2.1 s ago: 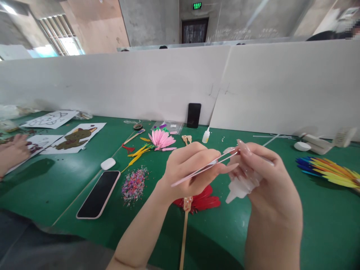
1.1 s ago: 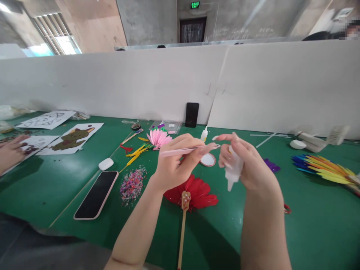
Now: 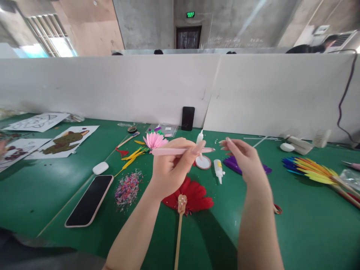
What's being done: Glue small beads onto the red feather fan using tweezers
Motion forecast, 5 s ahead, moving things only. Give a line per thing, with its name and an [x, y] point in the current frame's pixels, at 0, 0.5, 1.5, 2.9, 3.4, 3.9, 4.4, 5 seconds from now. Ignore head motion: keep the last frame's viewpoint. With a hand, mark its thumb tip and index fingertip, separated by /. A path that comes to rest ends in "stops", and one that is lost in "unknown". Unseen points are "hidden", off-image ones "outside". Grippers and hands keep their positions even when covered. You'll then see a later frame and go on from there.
pink tweezers: [183, 151] [185, 150] [181, 157] [204, 189] [204, 200] [203, 201] [203, 200] [199, 199]
left hand: [201, 148]/[203, 160] [199, 146]/[191, 168] [199, 156]/[200, 159] [224, 177]/[218, 174] [221, 180]/[220, 177] [219, 179]/[219, 174] [217, 177]/[219, 176] [216, 179]/[219, 178]
right hand: [225, 141]/[222, 143] [207, 166]/[206, 157] [229, 147]/[218, 168] [231, 156]/[226, 177] [229, 156]/[224, 179] [229, 150]/[230, 183] [228, 149]/[230, 186] [244, 150]/[224, 175]

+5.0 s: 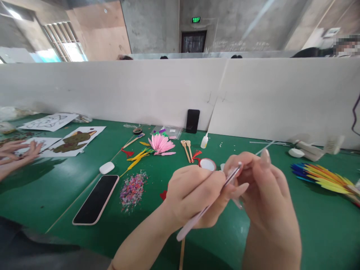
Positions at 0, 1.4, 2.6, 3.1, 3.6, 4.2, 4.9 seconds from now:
pink tweezers: [210, 202] [195, 163] [197, 160] [196, 160] [196, 174] [204, 191] [204, 192]
left hand: [228, 182]/[230, 182] [215, 158]/[218, 174] [212, 155]/[221, 165] [209, 155]/[218, 166] [217, 174]/[224, 179] [227, 186]/[227, 186] [231, 190]/[228, 190]
right hand: [256, 154]/[235, 179] [232, 154]/[225, 161] [237, 154]/[232, 179] [234, 157]/[233, 185] [235, 161]/[237, 189] [236, 159]/[240, 188] [243, 164]/[237, 193]

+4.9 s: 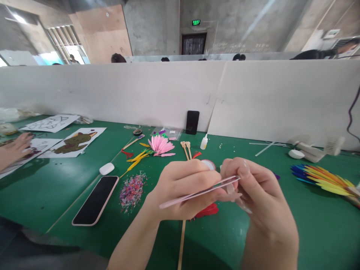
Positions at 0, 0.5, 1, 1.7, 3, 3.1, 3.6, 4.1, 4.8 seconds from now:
pink tweezers: [200, 193] [196, 190] [194, 189] [194, 173] [192, 182] [192, 178] [193, 166] [202, 162] [194, 159]
left hand: [226, 191]/[224, 191] [222, 185]/[217, 187] [217, 183]/[217, 186] [217, 171]/[216, 182] [217, 179]/[217, 188] [216, 175]/[215, 186] [215, 164]/[212, 181] [212, 153]/[210, 173] [202, 155]/[207, 168]
right hand: [239, 165]/[233, 194] [236, 162]/[229, 187] [229, 163]/[223, 183] [232, 163]/[228, 185] [231, 166]/[227, 191] [233, 166]/[226, 190] [226, 168]/[226, 181] [233, 171]/[232, 185] [233, 157]/[226, 176]

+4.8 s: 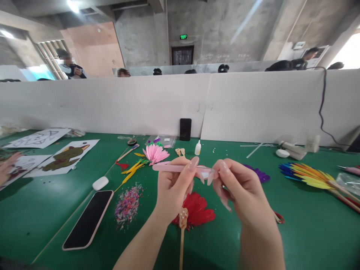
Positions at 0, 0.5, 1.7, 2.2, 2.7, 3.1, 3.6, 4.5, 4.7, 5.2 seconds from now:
pink tweezers: [184, 169] [187, 182] [191, 200] [191, 204] [185, 178] [196, 193] [186, 183] [188, 187] [187, 196] [194, 190]
left hand: [192, 165]/[197, 177] [208, 182]/[209, 183] [206, 190]/[209, 190] [204, 188]/[209, 190] [203, 173]/[206, 184] [207, 180]/[210, 179] [202, 173]/[205, 179] [205, 178]/[208, 187] [208, 184]/[210, 193] [211, 184]/[212, 184]
right hand: [219, 165]/[214, 182] [219, 166]/[215, 187] [218, 166]/[214, 189] [216, 166]/[216, 192] [215, 166]/[212, 180] [214, 159]/[215, 178] [212, 162]/[209, 176] [219, 160]/[213, 175] [222, 158]/[219, 175] [223, 158]/[219, 177]

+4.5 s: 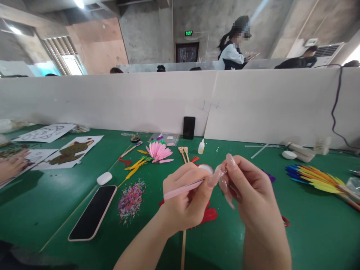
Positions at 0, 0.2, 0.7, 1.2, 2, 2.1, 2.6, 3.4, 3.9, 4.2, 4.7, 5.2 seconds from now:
pink tweezers: [194, 185] [194, 194] [201, 188] [208, 197] [206, 199] [205, 200] [204, 201] [201, 201] [194, 188] [195, 176] [204, 174] [206, 175]
left hand: [212, 177]/[215, 186] [215, 183]/[218, 192] [219, 183]/[220, 184] [225, 190]/[221, 186] [228, 198]/[226, 192] [229, 200]/[227, 193] [227, 202]/[226, 198] [222, 199]/[224, 200] [215, 184]/[217, 195] [207, 169]/[213, 187] [207, 164]/[211, 188] [207, 165]/[213, 190]
right hand: [227, 159]/[220, 174] [231, 156]/[227, 174] [232, 156]/[226, 176] [229, 165]/[229, 184] [237, 166]/[238, 194] [236, 167]/[239, 195] [235, 171]/[238, 201] [238, 175]/[241, 205] [230, 174]/[229, 191] [232, 175]/[230, 194] [235, 179]/[232, 197] [236, 178]/[236, 198]

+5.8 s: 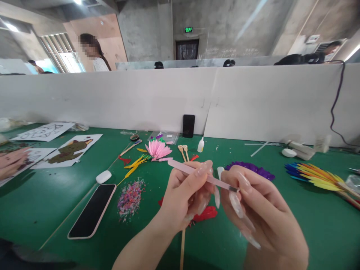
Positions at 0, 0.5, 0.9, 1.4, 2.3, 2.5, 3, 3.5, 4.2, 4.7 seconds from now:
pink tweezers: [202, 176] [205, 173] [206, 174] [196, 191] [202, 211] [202, 216] [200, 221] [201, 222] [202, 224] [202, 226]
left hand: [205, 165]/[210, 189] [204, 163]/[208, 191] [204, 163]/[207, 191] [216, 193]/[221, 200] [222, 204]/[216, 212] [219, 211]/[214, 213] [219, 213]/[214, 218] [217, 213]/[214, 218] [212, 209]/[213, 217] [209, 208]/[212, 221]
right hand: [237, 178]/[238, 204] [238, 179]/[238, 206] [241, 179]/[240, 206] [248, 177]/[250, 206] [232, 178]/[241, 208] [229, 178]/[241, 209] [233, 179]/[237, 201] [238, 188]/[222, 182] [239, 196]/[225, 181] [237, 193]/[227, 182]

